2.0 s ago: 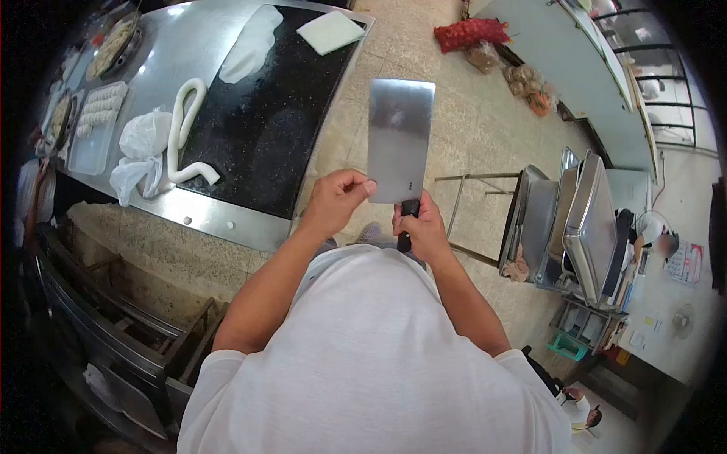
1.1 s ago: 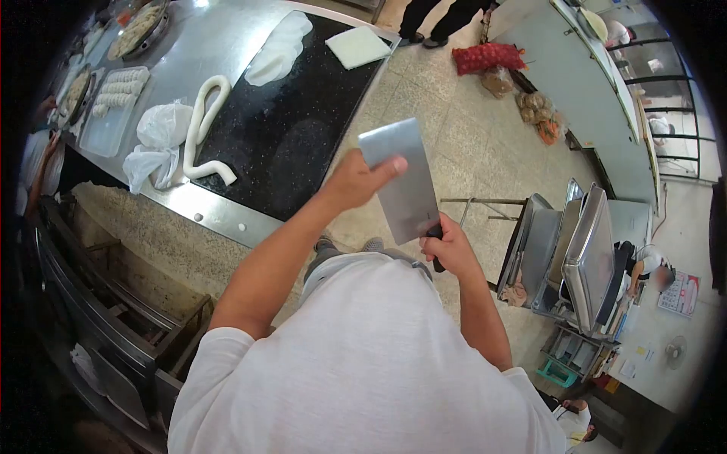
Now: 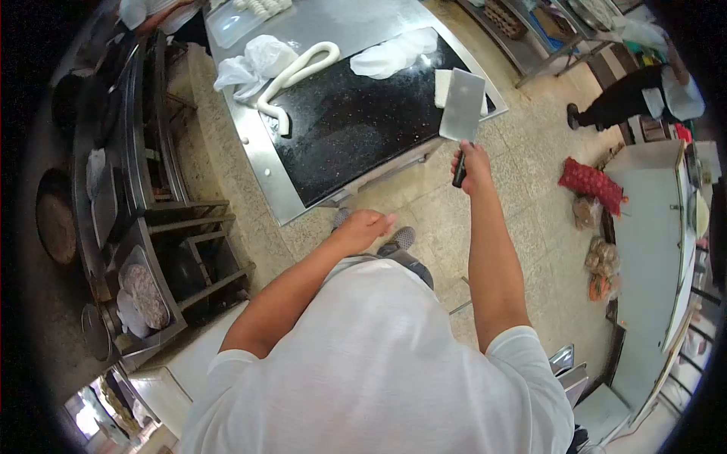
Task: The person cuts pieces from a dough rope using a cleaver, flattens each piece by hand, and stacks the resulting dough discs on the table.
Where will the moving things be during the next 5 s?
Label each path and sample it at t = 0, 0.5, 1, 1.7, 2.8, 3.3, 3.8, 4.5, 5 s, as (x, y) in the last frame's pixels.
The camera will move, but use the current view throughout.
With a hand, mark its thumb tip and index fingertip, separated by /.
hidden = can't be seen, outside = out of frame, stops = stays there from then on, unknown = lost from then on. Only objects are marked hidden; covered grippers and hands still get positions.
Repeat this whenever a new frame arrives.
steel cleaver with black handle: (462, 116) (467, 94) (469, 97) (469, 97) (469, 97) (469, 97) (469, 97) (469, 97) (496, 75)
left hand: (395, 221)/(378, 231) (388, 198)/(385, 220) (400, 165)/(414, 184) (502, 225)/(514, 211) (410, 114)/(446, 107) (512, 232)/(525, 230) (439, 206)/(443, 182) unknown
right hand: (463, 135)/(461, 144) (463, 112)/(470, 116) (448, 154)/(467, 137) (468, 185)/(431, 157) (446, 224)/(433, 181) (478, 213)/(480, 181) (419, 207)/(425, 170) (477, 132)/(477, 134) (480, 110)/(475, 119)

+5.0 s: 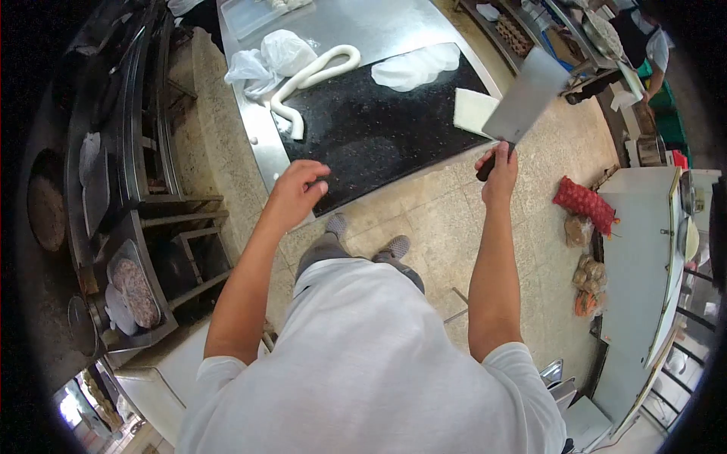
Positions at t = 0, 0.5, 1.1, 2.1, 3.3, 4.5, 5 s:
steel cleaver with black handle: (521, 106) (443, 169) (296, 175) (485, 181) (379, 195) (392, 165) (395, 173)
long white dough rope: (295, 83) (298, 91) (306, 99) (314, 80) stops
white dough piece (disc): hidden hidden (305, 163) hidden hidden (353, 183) (353, 183)
left hand: (329, 182)/(324, 169) (320, 149)/(315, 141) (301, 161)/(296, 152) (383, 188)/(396, 159) (381, 208)/(409, 190) (407, 171)/(430, 151) (408, 180)/(431, 159)
right hand: (499, 136)/(492, 144) (435, 207)/(431, 213) (325, 224)/(331, 215) (480, 214)/(474, 217) (370, 224)/(386, 225) (387, 196)/(413, 195) (389, 205)/(415, 202)

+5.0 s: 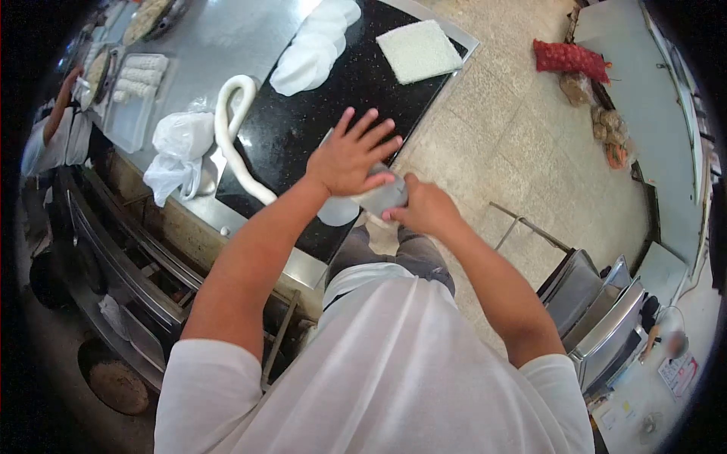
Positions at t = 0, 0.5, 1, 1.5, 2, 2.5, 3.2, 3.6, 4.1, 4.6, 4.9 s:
steel cleaver with black handle: (371, 186) (382, 188) (381, 196) (384, 240) (345, 166) (399, 177) (388, 150) (282, 238) (421, 211) (398, 125) (353, 220)
long white dough rope: (224, 138) (224, 138) (224, 138) (224, 138) (224, 138) (224, 138) (238, 162) (239, 161) (227, 147) stops
white dough piece (disc): (337, 209) (337, 209) (337, 209) (343, 206) (336, 192) (290, 89) stops
left hand: (389, 178)/(399, 140) (399, 179)/(410, 141) (401, 192)/(415, 152) (367, 183)/(344, 178) (330, 190)/(323, 173) (273, 103)/(262, 88) (280, 218)/(265, 215) (264, 233)/(256, 230) (349, 215)/(340, 189) (369, 191)/(364, 149) (370, 208)/(379, 166)
right hand: (387, 214)/(410, 189) (393, 216)/(415, 194) (390, 222)/(413, 201) (399, 277)/(419, 259) (375, 200)/(390, 185) (434, 196)/(442, 183) (404, 183)/(408, 181) (323, 253)/(325, 247) (446, 244)/(451, 242) (417, 153)/(421, 160) (374, 222)/(383, 214)

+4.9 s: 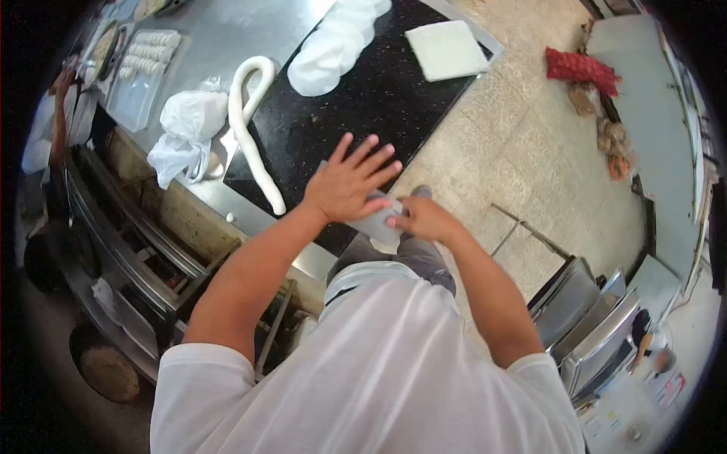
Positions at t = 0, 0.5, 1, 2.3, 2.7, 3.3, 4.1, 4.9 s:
steel cleaver with black handle: (368, 213) (377, 205) (385, 204) (388, 191) (399, 169) (420, 199) (443, 122) (292, 228)
long white dough rope: (240, 129) (240, 129) (240, 129) (240, 129) (240, 129) (240, 129) (240, 129) (251, 142)
white dough piece (disc): hidden hidden (351, 207) (351, 207) (351, 207) (340, 193) (309, 88) (309, 88)
left hand: (387, 202)/(399, 161) (386, 212)/(408, 177) (398, 203)/(416, 169) (405, 182)/(421, 142) (416, 171)/(435, 133) (352, 178)/(343, 160) (285, 111)/(266, 99) (270, 211)/(260, 209)
right hand: (388, 216)/(396, 209) (388, 226)/(409, 212) (394, 228)/(419, 207) (399, 216)/(418, 191) (407, 199)/(430, 175) (429, 237)/(445, 228) (474, 157)/(475, 152) (332, 243)/(334, 236)

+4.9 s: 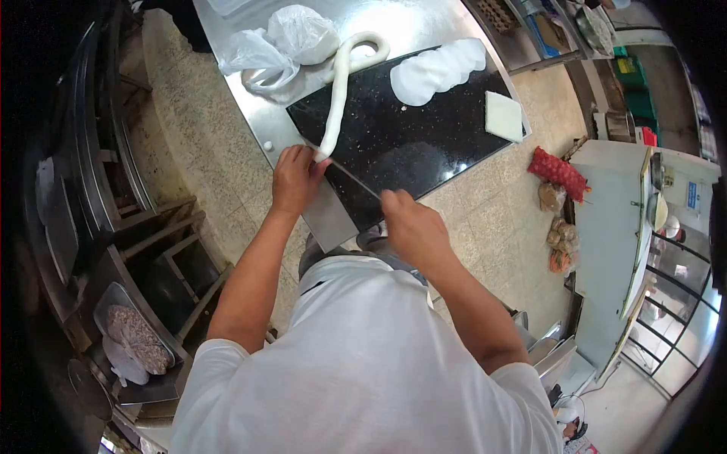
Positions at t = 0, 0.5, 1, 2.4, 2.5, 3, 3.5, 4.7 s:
steel cleaver with black handle: (356, 179) (420, 220) (500, 137) (414, 204) (424, 183) (426, 187) (433, 188) (436, 222)
long white dough rope: (340, 92) (338, 72) stops
white dough piece (disc): (319, 157) hidden hidden hidden (378, 188) (378, 188) (378, 188) (391, 174)
left hand: (323, 159)/(315, 151) (371, 194)/(363, 187) (433, 176)/(441, 146) (427, 213)/(449, 192) (437, 191)/(459, 169) (442, 194)/(461, 173) (449, 197)/(468, 175) (409, 169)/(407, 154)
right hand: (391, 208)/(393, 203) (440, 250)/(441, 248) (500, 152)/(492, 159) (413, 227)/(429, 220) (423, 209)/(441, 201) (425, 214)/(442, 202) (433, 213)/(449, 205) (438, 251)/(450, 246)

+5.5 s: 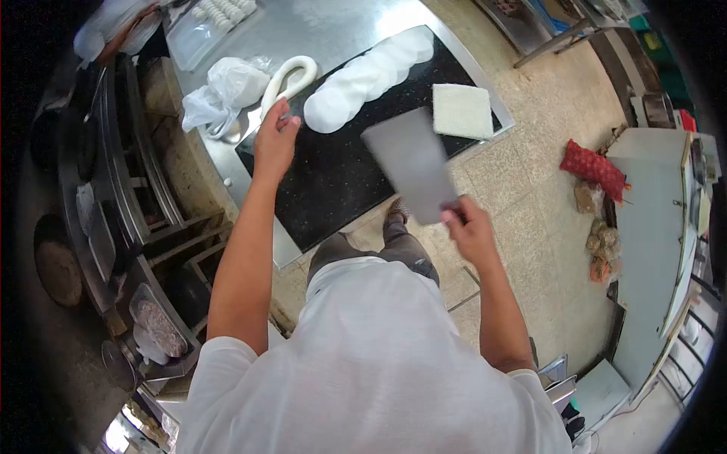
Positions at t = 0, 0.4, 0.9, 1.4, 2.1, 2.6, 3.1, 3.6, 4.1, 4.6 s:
steel cleaver with black handle: (416, 171) (446, 147) (269, 184) (399, 233) (333, 240) (347, 241) (344, 242) stops
long white dough rope: (269, 102) (270, 118) (271, 115) (269, 103) stops
white dough piece (disc): hidden hidden (261, 177) hidden hidden hidden (322, 187) stops
left hand: (296, 118)/(283, 100) (271, 176)/(257, 171) (260, 183)/(254, 175) (334, 224)/(339, 194) (349, 230)/(371, 200) (343, 250)/(374, 228) (349, 242)/(378, 222) (356, 244)/(383, 225) (361, 241)/(388, 218) (362, 234)/(391, 212)
right hand: (441, 210)/(445, 208) (437, 172)/(438, 176) (301, 215)/(302, 209) (407, 265)/(413, 265) (349, 246)/(362, 245) (346, 259)/(367, 248) (343, 261)/(366, 252) (345, 259)/(371, 249) stops

